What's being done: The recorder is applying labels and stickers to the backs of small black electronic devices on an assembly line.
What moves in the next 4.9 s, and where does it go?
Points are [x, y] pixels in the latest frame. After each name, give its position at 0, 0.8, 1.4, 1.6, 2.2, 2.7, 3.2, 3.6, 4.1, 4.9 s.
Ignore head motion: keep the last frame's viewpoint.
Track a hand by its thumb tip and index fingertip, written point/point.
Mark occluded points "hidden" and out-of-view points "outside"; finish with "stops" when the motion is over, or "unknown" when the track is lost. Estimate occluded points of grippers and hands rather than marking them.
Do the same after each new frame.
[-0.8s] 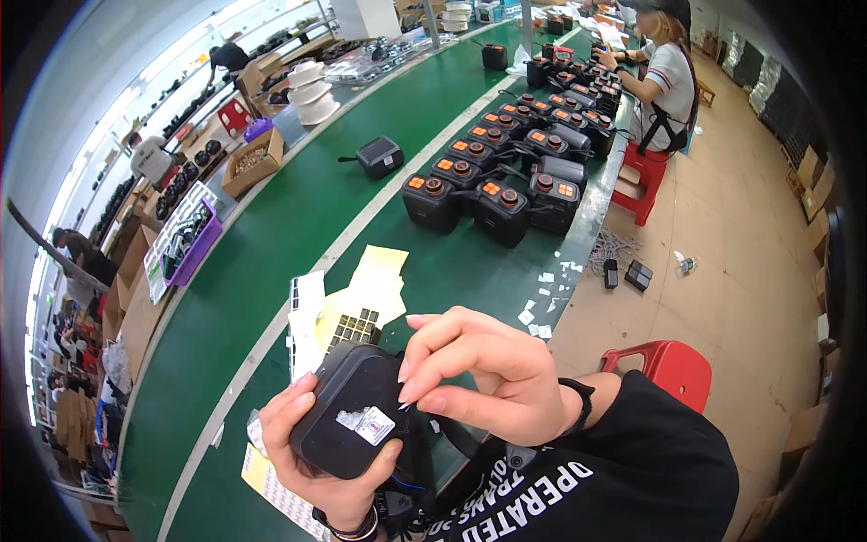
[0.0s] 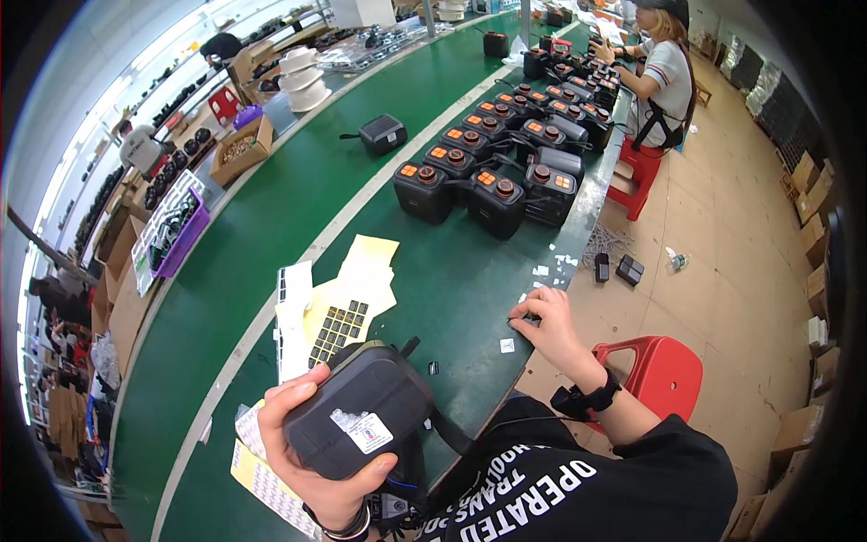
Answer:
black portable speaker: [358, 412] [368, 425] [377, 430] [371, 429] [368, 422] [361, 423] [340, 417] [334, 422] [339, 428] [330, 433]
white printed label: [368, 432] [391, 448] [399, 448] [401, 451] hidden hidden [388, 422] [389, 431] [404, 432] [397, 429]
left hand: [399, 453]/[296, 382] [419, 471]/[308, 400] [431, 469]/[328, 407] [435, 464]/[338, 408] [427, 442]/[340, 410] [426, 445]/[342, 408] [415, 436]/[313, 429] [404, 434]/[327, 444] [408, 438]/[327, 455] [405, 440]/[323, 463]
right hand: [517, 322]/[518, 315] [482, 445]/[457, 416] [447, 462]/[419, 429] [427, 453]/[417, 460] [425, 446]/[431, 446] [421, 450]/[423, 449] [417, 463]/[429, 435] [401, 452]/[420, 433] [411, 448]/[431, 437] [402, 451]/[425, 434]

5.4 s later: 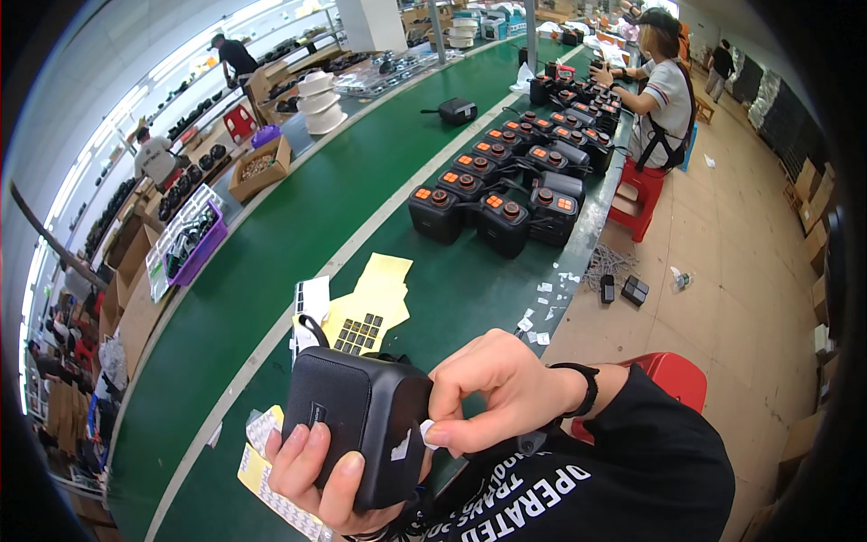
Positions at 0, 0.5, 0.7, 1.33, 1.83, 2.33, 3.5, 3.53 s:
black portable speaker: [355, 425] [349, 415] [351, 414] [389, 412] [377, 470] [355, 500] outside outside
white printed label: [428, 434] [460, 388] [526, 325] [512, 357] [512, 357] [512, 357] hidden hidden
left hand: [417, 438]/[343, 457] [406, 451]/[285, 413] [400, 452]/[286, 394] [432, 449]/[335, 392] [426, 486]/[338, 465] [399, 511]/[319, 496] outside/[322, 536] outside/[322, 536]
right hand: [432, 439]/[450, 435] [459, 387]/[467, 373] [508, 324]/[512, 316] [527, 370]/[532, 353] [424, 476]/[420, 463] [398, 501]/[390, 488] [268, 463]/[257, 452] [269, 469]/[258, 458]

